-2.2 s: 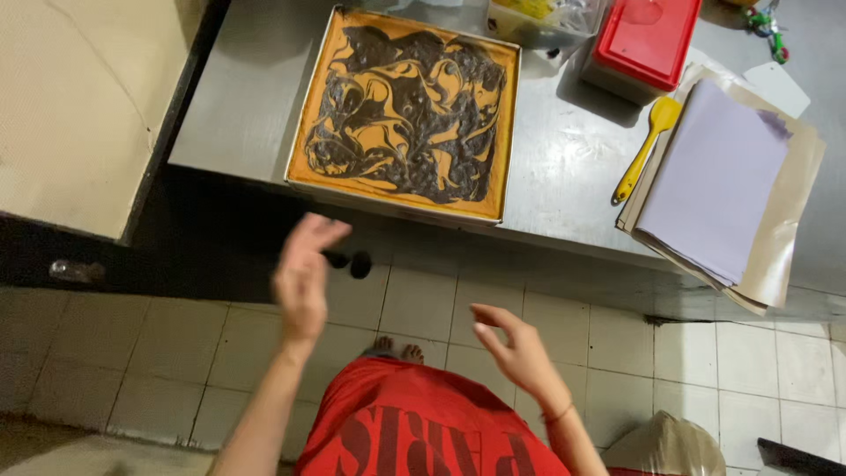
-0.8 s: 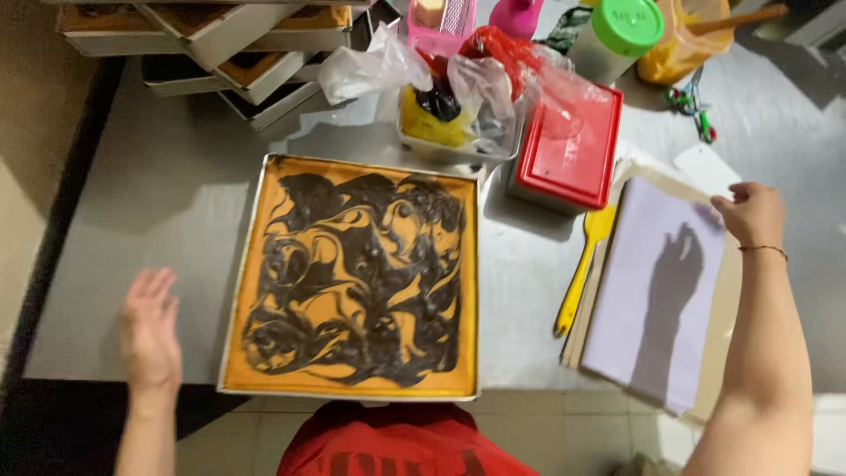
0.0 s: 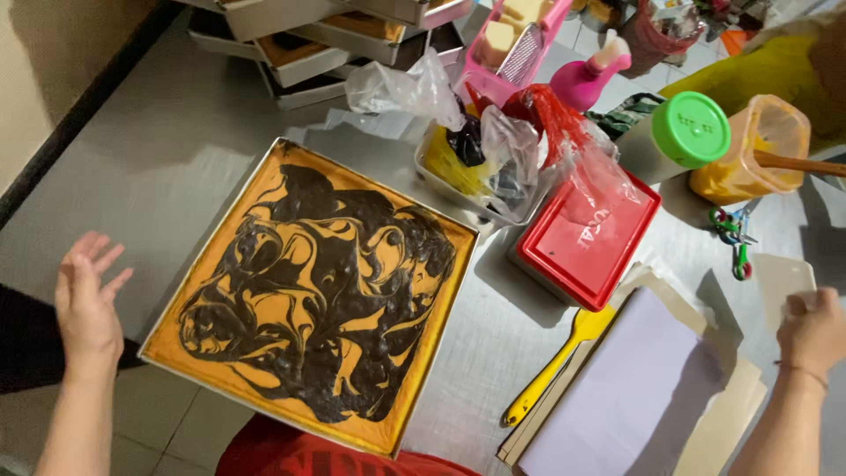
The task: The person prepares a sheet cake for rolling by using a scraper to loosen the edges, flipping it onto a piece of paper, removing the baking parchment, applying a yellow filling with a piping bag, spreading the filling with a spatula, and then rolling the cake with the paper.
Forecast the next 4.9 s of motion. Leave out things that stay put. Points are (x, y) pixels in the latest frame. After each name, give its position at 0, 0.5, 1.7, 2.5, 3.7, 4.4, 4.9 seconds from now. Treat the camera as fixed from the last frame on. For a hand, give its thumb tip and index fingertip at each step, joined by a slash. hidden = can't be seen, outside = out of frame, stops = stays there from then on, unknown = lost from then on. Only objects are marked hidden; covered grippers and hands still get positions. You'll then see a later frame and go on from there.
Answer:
white plastic scraper: (785, 288) (626, 345) (245, 388) (231, 360) (287, 148) (453, 217) (426, 213)
square metal baking pan: (317, 291) (317, 291) (319, 285) (327, 277) (330, 288) (347, 289) (345, 295)
marbled sheet cake: (317, 291) (317, 291) (319, 285) (327, 277) (330, 288) (347, 289) (345, 295)
left hand: (75, 266)/(93, 244) (154, 256)/(179, 228) (189, 270)/(156, 229) (177, 285)/(181, 245) (196, 272)/(209, 239) (253, 191)/(261, 163) (261, 191)/(271, 162)
right hand: (787, 304)/(791, 306) (574, 382)/(596, 366) (230, 398)/(232, 399) (200, 392)/(208, 410) (275, 183)/(285, 158) (462, 225)/(467, 222) (441, 228)/(442, 224)

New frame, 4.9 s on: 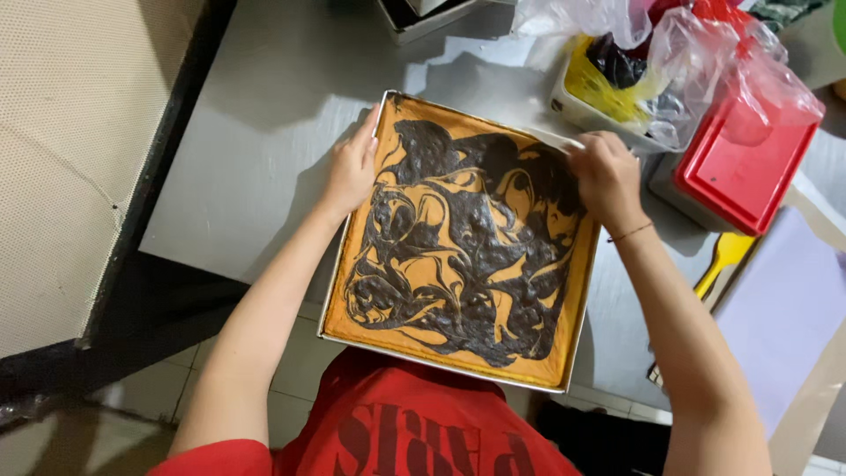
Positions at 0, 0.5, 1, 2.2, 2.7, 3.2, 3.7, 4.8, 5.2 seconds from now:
white plastic scraper: (558, 140) (409, 96) (623, 289) (609, 205) (646, 267) stops
white paper sheet: (783, 324) (783, 324) (783, 324) (783, 324) (783, 324) (768, 325) (840, 343) (747, 280) (505, 219)
folded stack of white paper: (783, 328) (783, 328) (783, 328) (783, 328) (783, 328) (783, 328) (783, 328) (820, 350) (788, 345)
left hand: (372, 145)/(377, 111) (374, 148)/(378, 119) (350, 199)/(342, 159) (350, 220)/(356, 194) (345, 217)/(345, 192) (472, 214)/(466, 150) (831, 365)/(797, 334) (753, 238)/(765, 221) (335, 241)/(334, 237)
right hand: (574, 154)/(577, 149) (439, 115)/(429, 104) (616, 301)/(643, 287) (607, 217)/(630, 195) (756, 339)/(770, 329) (784, 444)/(793, 456) outside (746, 349)/(756, 337) (610, 309)/(628, 294)

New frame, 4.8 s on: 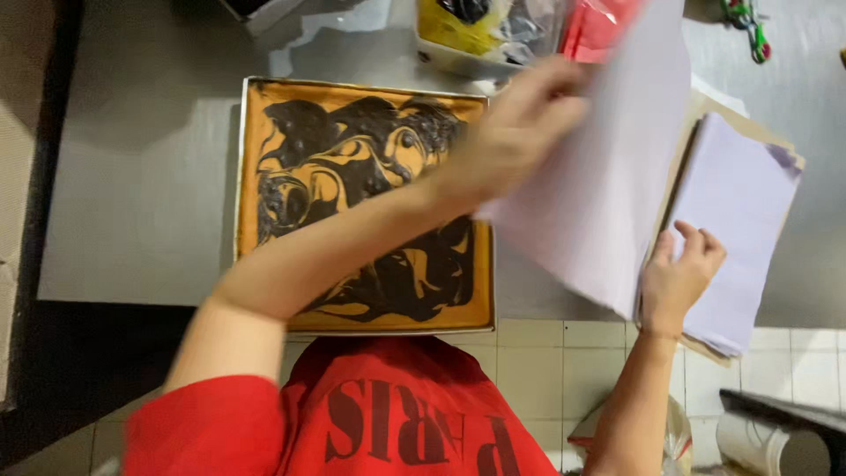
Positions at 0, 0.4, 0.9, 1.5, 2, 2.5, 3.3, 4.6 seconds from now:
square metal baking pan: (365, 206) (365, 206) (365, 206) (373, 209) (379, 212) (372, 207) (328, 181) (332, 186)
white paper sheet: (601, 165) (411, 181) (379, 212) (379, 207) (383, 211) (376, 207) (339, 309) (339, 309)
folded stack of white paper: (730, 231) (709, 240) stops
left hand: (581, 119)/(588, 101) (238, 237)/(237, 233) (201, 206)/(186, 202) (226, 96)/(227, 110) (229, 90)/(229, 109) (237, 118)/(241, 120) (182, 267)/(176, 241) (201, 247)/(202, 231)
right hand: (667, 249)/(674, 235) (534, 243)/(550, 225) (539, 188)/(560, 173) (507, 96)/(506, 109) (501, 95)/(517, 112) (501, 119)/(505, 115) (470, 276)/(474, 258) (467, 265)/(482, 255)

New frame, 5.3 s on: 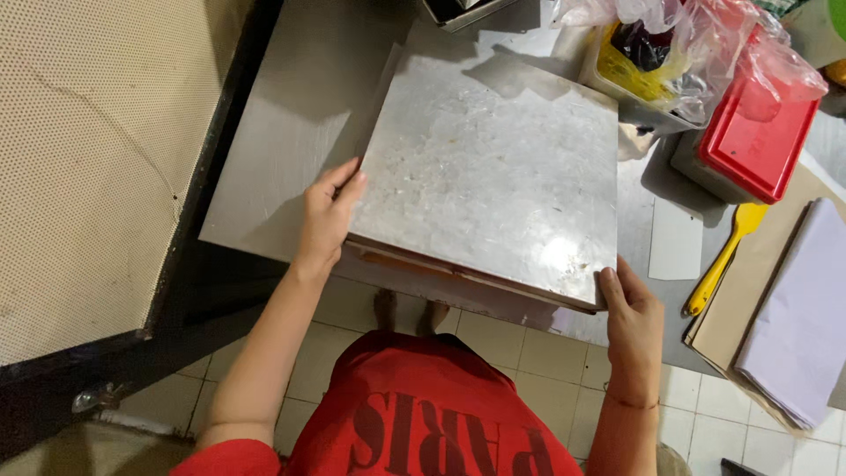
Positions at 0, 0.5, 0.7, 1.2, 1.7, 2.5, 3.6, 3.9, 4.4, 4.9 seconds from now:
square metal baking pan: (489, 178) (488, 179) (495, 175) (494, 182) (481, 182) (470, 183) (504, 168) (539, 182) (324, 432) outside
left hand: (363, 178)/(360, 163) (359, 189)/(368, 173) (363, 197)/(375, 184) (349, 205)/(348, 170) (335, 215)/(351, 173) (335, 215)/(352, 179) (359, 196)/(366, 168) (352, 263)/(347, 217) (329, 443)/(314, 409) outside
right hand: (610, 275)/(618, 261) (603, 289)/(603, 270) (603, 286)/(604, 272) (589, 295)/(588, 291) (552, 308)/(560, 316) (452, 291)/(465, 261) (607, 303)/(606, 319) (604, 361)/(607, 348) (472, 431)/(475, 394) (248, 462)/(263, 428)

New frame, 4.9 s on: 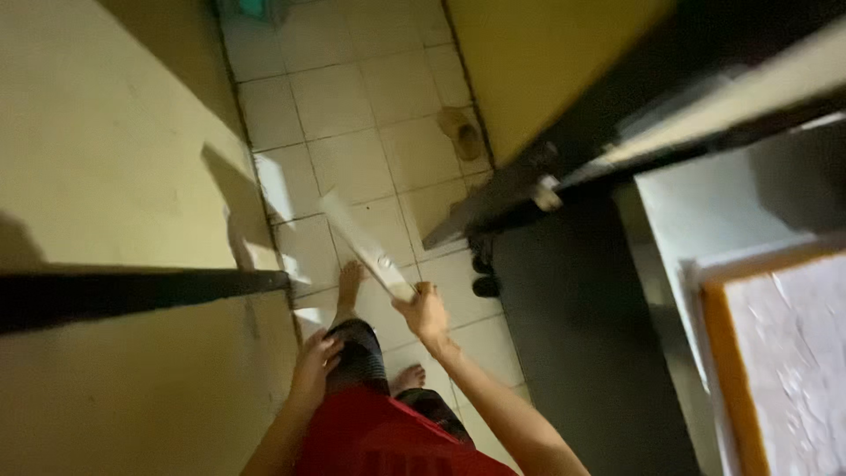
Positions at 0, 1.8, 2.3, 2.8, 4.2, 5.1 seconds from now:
square metal baking pan: (370, 249) outside outside outside hidden hidden
marbled sheet cake: (793, 370) (793, 370) (793, 370) (793, 370) (841, 335) (824, 333)
white paper sheet: (690, 344) (690, 344) (690, 344) (741, 297) (795, 334) (783, 334)
wrinkled baking parchment: (800, 364) (800, 364) (800, 364) (800, 364) (840, 332) (819, 332)
left hand: (334, 339)/(325, 333) (574, 182)/(571, 174) (690, 177)/(699, 169) (683, 199)/(684, 196) (753, 268)/(727, 253) (727, 237)/(732, 220)
right hand: (394, 303)/(416, 295) outside outside outside outside outside

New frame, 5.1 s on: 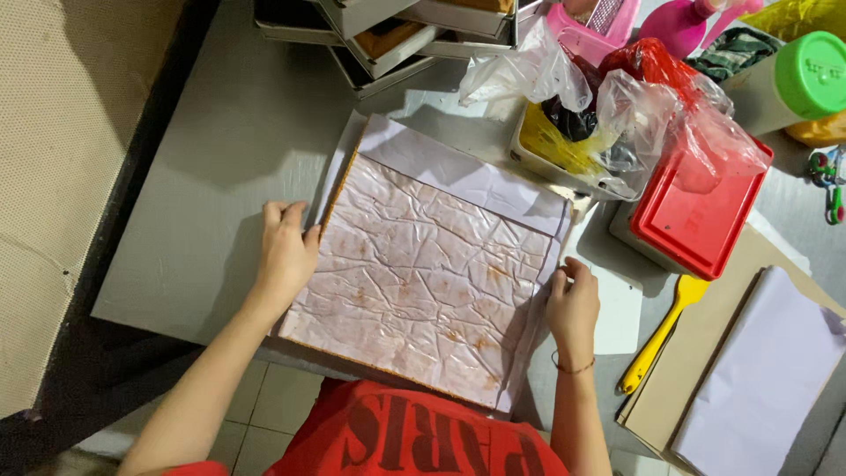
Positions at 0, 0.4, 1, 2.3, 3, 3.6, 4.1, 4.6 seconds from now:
marbled sheet cake: (426, 264) (429, 268) (444, 267) (415, 316) stops
white paper sheet: (423, 271) (424, 273) (442, 268) (324, 259) stops
wrinkled baking parchment: (428, 260) (431, 264) (445, 263) (405, 329) (518, 388) (628, 472) outside (552, 293)
left hand: (317, 233)/(306, 213) (320, 238)/(317, 236) (333, 256)/(334, 255) (317, 289)/(299, 266) (365, 361)/(366, 354) outside/(501, 435) (589, 325)/(526, 292) (487, 278)/(503, 271)
right hand: (562, 277)/(570, 267) (608, 239)/(604, 240) (590, 194)/(589, 191) (470, 262)/(463, 269) (723, 312)/(715, 319) unknown

